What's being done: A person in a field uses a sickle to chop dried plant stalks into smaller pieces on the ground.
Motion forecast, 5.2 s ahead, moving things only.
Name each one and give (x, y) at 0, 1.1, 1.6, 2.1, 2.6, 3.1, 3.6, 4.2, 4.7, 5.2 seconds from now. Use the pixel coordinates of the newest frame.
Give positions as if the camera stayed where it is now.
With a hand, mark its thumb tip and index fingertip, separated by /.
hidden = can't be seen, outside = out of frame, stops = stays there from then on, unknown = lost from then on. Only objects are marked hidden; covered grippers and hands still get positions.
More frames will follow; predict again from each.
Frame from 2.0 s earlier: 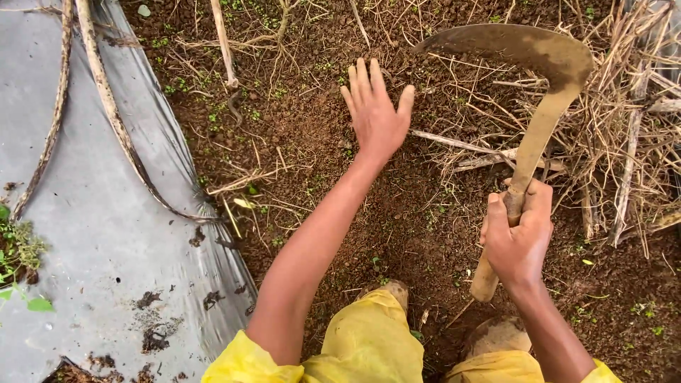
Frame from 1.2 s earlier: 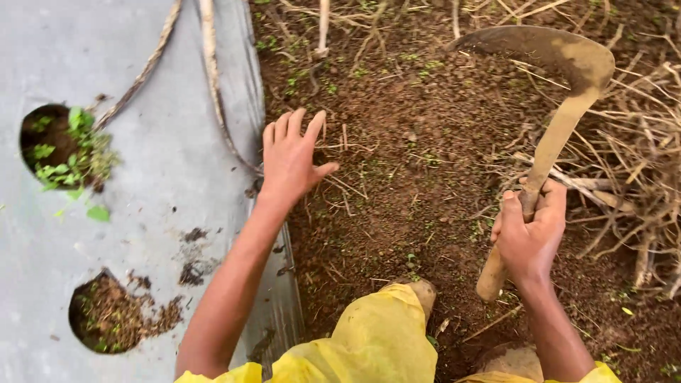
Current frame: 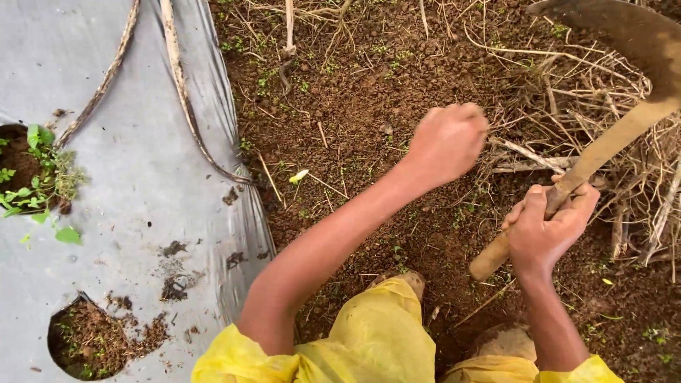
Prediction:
sickle with wooden handle: (598, 154) (532, 138) (539, 142) (533, 144) (525, 134) (490, 155) (475, 167) (528, 166) (567, 176) (521, 168)
thick pale dried stalk: (181, 85) (281, 85) (335, 60) (325, 41) (343, 28) (352, 50) (346, 32) (335, 33) (414, 32) (397, 82)
left hand: (478, 131)/(482, 140) (331, 138)/(322, 133) (400, 131)/(400, 124) (382, 86)/(387, 83) (418, 41)/(408, 53) (421, 65)/(415, 78) (432, 51)/(429, 67) (342, 39)/(361, 2) (397, 30)/(398, 26) (408, 78)/(400, 73)
right hand: (542, 185)/(557, 190) (493, 180)/(503, 179) (501, 182)/(509, 180) (496, 194)/(505, 177) (479, 187)/(498, 169) (459, 193)/(463, 175) (447, 205)/(446, 190) (490, 197)/(496, 184) (500, 206)/(513, 194) (477, 207)/(487, 188)

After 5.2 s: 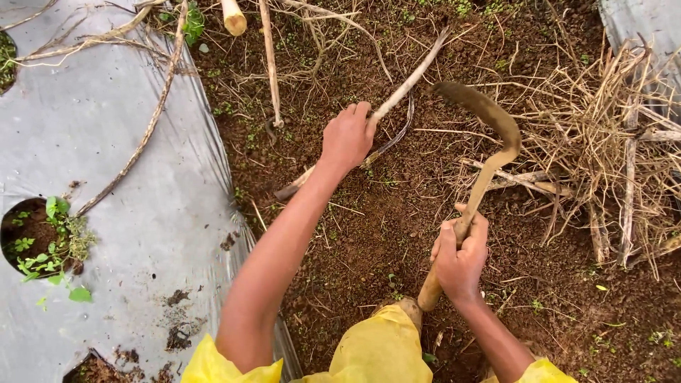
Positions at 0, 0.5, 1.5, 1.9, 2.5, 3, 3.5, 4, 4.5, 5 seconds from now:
sickle with wooden handle: (481, 186) (468, 181) (428, 181) (427, 191) (473, 170) (486, 173) (550, 171) (500, 200) (598, 214) (563, 228)
thick pale dried stalk: (367, 123) (351, 115) (356, 115) (305, 136) (348, 150) (350, 148) (456, 168) (376, 131) (396, 120) (389, 124)
curved dark stalk piece: (401, 134) (401, 134) (401, 134) (401, 134) (401, 134) (401, 134) (477, 117) (466, 168) (559, 160) (555, 168)
pointed pale stalk piece: hidden hidden hidden (436, 121) (436, 121) (436, 121) (507, 102) (547, 105) stops
pile of dry twigs: (596, 144) (596, 144) (596, 144) (596, 144) (596, 144) (596, 144) (596, 144) (596, 144) (612, 135) (611, 138)
left hand: (376, 119)/(369, 115) (351, 120)/(355, 118) (359, 114)/(361, 118) (358, 112)/(358, 118) (387, 113)/(387, 114) (386, 138)/(393, 130) (487, 165)/(464, 120) (384, 134)/(382, 128) (402, 122)/(404, 124) (393, 126)/(391, 111)
right hand: (449, 226)/(455, 207) (449, 219)/(453, 198) (421, 220)/(422, 201) (416, 225)/(413, 216) (447, 211)/(447, 198) (459, 212)/(460, 198) (488, 216)/(494, 201) (503, 238)/(495, 222) (587, 253)/(589, 243) (562, 268)/(559, 254)

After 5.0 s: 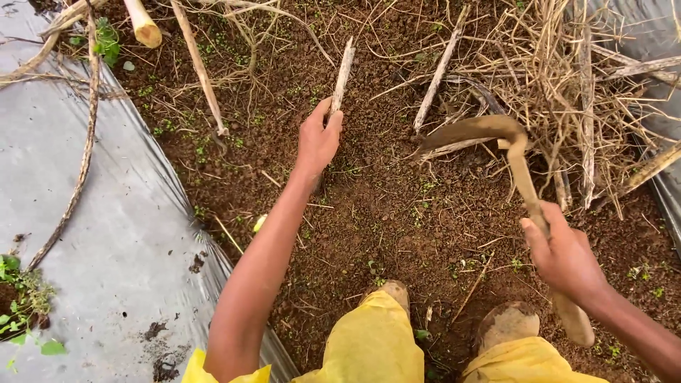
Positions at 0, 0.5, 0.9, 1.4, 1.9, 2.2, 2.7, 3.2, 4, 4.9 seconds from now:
sickle with wooden handle: (525, 186) (448, 129) (503, 155) (469, 124) (486, 147) (417, 166) (389, 173) (384, 175) (390, 181) (383, 184)
thick pale dried stalk: (334, 112) (333, 107) (324, 103) (336, 108) (325, 109) (306, 124) (296, 123) (296, 116) (295, 129) (266, 149)
pile of dry twigs: (553, 90) (553, 90) (554, 89) (556, 88) (553, 92) (534, 96) stops
left hand: (338, 113)/(335, 97) (335, 114)/(335, 98) (331, 110)/(326, 88) (336, 120)/(338, 104) (328, 120)/(327, 106) (315, 130)/(311, 119) (315, 122)/(310, 117) (307, 119)/(310, 120) (307, 128)/(311, 128) (304, 125)/(307, 128)
right hand: (528, 226)/(524, 213) (440, 169)/(442, 148) (484, 193)/(494, 170) (454, 164)/(463, 138) (466, 193)/(466, 177) (409, 204)/(408, 188) (385, 213)/(384, 195) (379, 214)/(378, 195) (384, 216)/(380, 201) (382, 224)/(378, 212)

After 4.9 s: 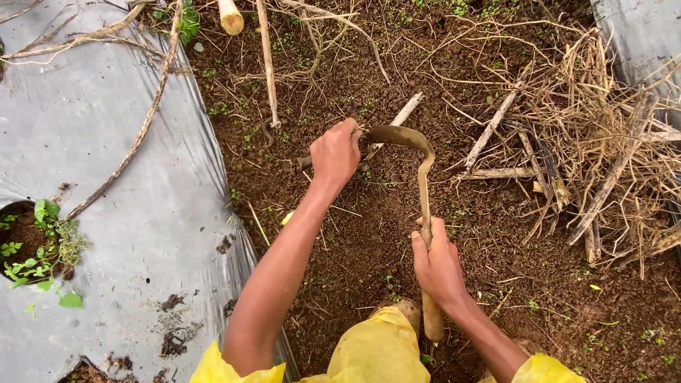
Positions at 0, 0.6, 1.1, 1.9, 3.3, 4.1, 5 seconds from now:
sickle with wooden handle: (425, 202) (474, 181) (507, 187) (553, 205) (557, 117) (540, 128) (585, 75)
thick pale dried stalk: (332, 147) (375, 106) (406, 120) (527, 200) stops
long thin dried stalk: (267, 59) (267, 59) (267, 59) (267, 59) (267, 59) (283, 30) (315, 44)
short pale stalk piece: (396, 122) (396, 122) (428, 129) (541, 186) stops
left hand: (356, 132)/(358, 136) (401, 99)/(376, 78) (427, 116)/(410, 94) (485, 112)/(490, 97) (331, 76)/(326, 66) (303, 65)/(294, 44) (362, 121)/(376, 108)
right hand: (417, 240)/(414, 228) (452, 218)/(451, 202) (480, 223)/(481, 208) (516, 243)/(521, 225) (553, 154)/(550, 157) (549, 175)/(546, 174) (575, 109)/(566, 100)

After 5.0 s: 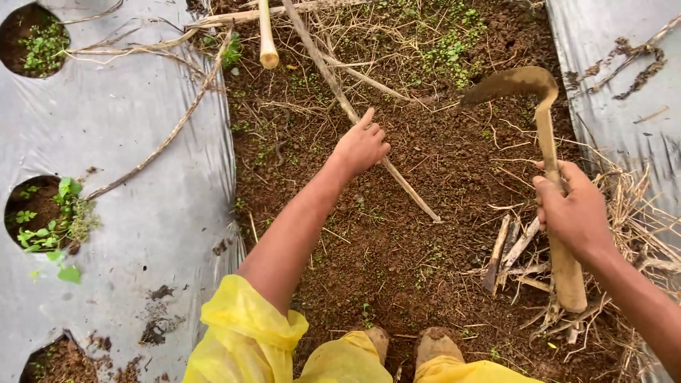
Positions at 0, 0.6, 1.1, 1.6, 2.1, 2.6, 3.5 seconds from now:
sickle with wooden handle: (548, 154) (570, 117) (454, 156) (421, 182) (416, 180) (421, 191) (489, 157)
long thin dried stalk: (335, 87) (204, 109) (234, 203) (217, 204) (213, 209) (185, 244) (293, 232)
left hand: (364, 157)/(378, 149) (349, 71)/(338, 85) (354, 124)/(346, 121) (343, 132)/(345, 130) (338, 135)/(343, 134) (344, 141)/(346, 141) (379, 153)/(359, 144)
right hand: (538, 180)/(533, 172) (540, 155)/(539, 139) (443, 196)/(446, 174) (413, 217)/(415, 199) (405, 213)/(403, 207) (410, 224)/(408, 221) (458, 188)/(460, 186)

